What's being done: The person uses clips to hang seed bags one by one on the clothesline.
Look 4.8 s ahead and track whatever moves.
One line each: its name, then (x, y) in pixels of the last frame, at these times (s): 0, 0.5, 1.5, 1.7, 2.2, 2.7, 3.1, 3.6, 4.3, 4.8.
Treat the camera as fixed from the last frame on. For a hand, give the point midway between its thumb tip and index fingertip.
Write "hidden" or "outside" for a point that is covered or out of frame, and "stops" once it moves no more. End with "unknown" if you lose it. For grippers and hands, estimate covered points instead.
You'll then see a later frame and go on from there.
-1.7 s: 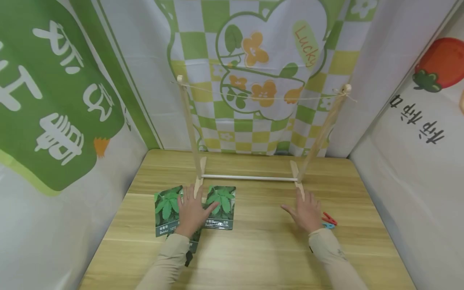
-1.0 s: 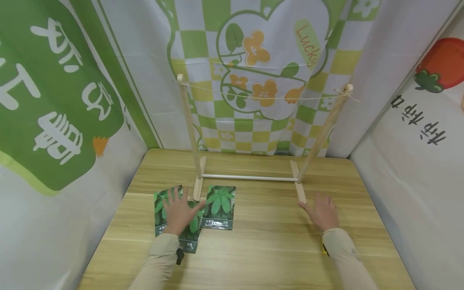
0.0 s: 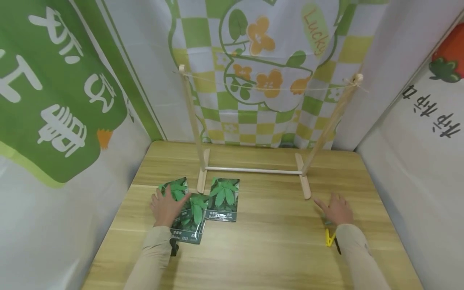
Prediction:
green seed packet: (172, 201) (172, 201) (172, 201) (172, 201) (174, 203) (173, 203) (173, 204) (171, 207) (161, 199) (161, 192)
red clothespin: hidden hidden hidden (332, 207) (335, 205) (333, 206) (332, 206) (332, 205) (335, 198) (337, 190)
left hand: (174, 188) (169, 192) (168, 197) (167, 198) (166, 197) (164, 198) (158, 198) (153, 197) (141, 190) (141, 182)
right hand: (314, 195) (318, 199) (319, 206) (321, 206) (321, 206) (321, 207) (320, 208) (320, 205) (320, 197) (322, 190)

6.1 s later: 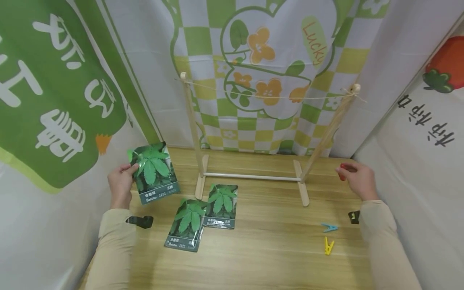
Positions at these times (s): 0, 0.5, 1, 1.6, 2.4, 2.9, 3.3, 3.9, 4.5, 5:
green seed packet: (154, 172) (153, 162) (155, 155) (163, 149) (179, 147) (187, 144) (194, 140) (203, 135) (209, 132) (212, 129)
red clothespin: (344, 170) (345, 159) (343, 152) (342, 142) (333, 131) (321, 120) (304, 116) (286, 105) (255, 89) (231, 82)
left hand: (133, 163) (130, 153) (132, 146) (140, 140) (157, 138) (164, 134) (171, 129) (182, 124) (188, 121) (192, 118)
right hand: (330, 166) (331, 156) (331, 149) (332, 139) (324, 127) (311, 118) (295, 113) (277, 102) (247, 86) (223, 76)

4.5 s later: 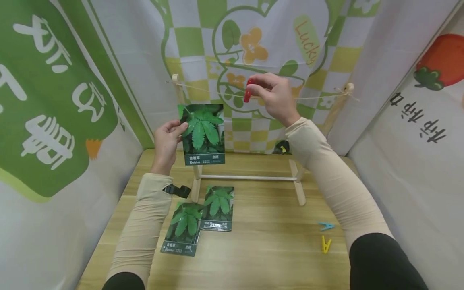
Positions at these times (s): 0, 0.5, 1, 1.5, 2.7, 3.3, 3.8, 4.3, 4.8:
green seed packet: (202, 135) (206, 131) (207, 128) stops
red clothespin: (248, 90) (223, 84) (212, 91) (210, 97) stops
left hand: (181, 123) (185, 120) (186, 118) (187, 119) (181, 114) (182, 119) (178, 125) (179, 133) (180, 144)
right hand: (240, 87) (215, 77) (204, 82) (201, 90) (209, 94) (227, 106) (249, 120) (266, 133) (277, 144)

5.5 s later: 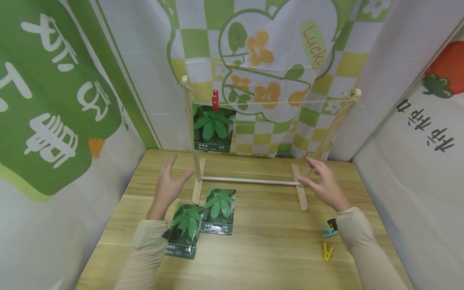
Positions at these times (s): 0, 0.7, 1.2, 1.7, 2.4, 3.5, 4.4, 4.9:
left hand: (179, 160) (180, 175) (182, 182) (184, 191) (184, 203) (182, 213) (176, 211) (174, 211)
right hand: (294, 167) (302, 184) (305, 191) (308, 201) (309, 219) (314, 226) stops

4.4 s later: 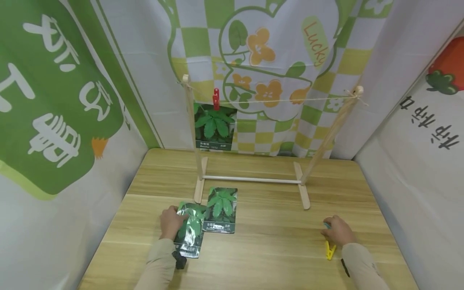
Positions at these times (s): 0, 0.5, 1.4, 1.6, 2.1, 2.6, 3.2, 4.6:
green seed packet: (188, 230) (187, 231) (178, 230) (179, 226) (181, 216) (183, 205) (185, 199) (190, 179)
blue clothespin: (327, 226) (327, 225) (326, 220) (327, 216) (327, 207) (327, 198) (328, 188) (328, 165)
left hand: (178, 210) (177, 210) (166, 208) (166, 205) (164, 195) (164, 186) (165, 179) (169, 161)
right hand: (315, 225) (313, 224) (313, 218) (314, 214) (314, 204) (312, 195) (315, 186) (316, 164)

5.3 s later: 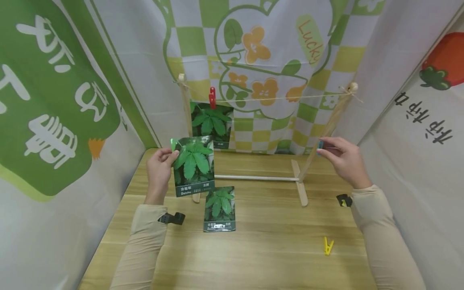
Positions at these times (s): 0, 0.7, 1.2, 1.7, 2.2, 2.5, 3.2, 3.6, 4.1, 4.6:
green seed packet: (194, 166) (202, 156) (211, 148) (230, 140) (245, 138) (252, 137) (255, 134) (255, 132) stops
blue clothespin: (320, 146) (313, 124) (300, 110) (285, 96) (268, 91) (264, 97) (264, 102) stops
left hand: (172, 151) (180, 141) (189, 134) (209, 125) (225, 123) (231, 121) stops
right hand: (310, 146) (305, 124) (294, 109) (280, 90) (263, 85) (257, 90) (258, 95) (256, 97) stops

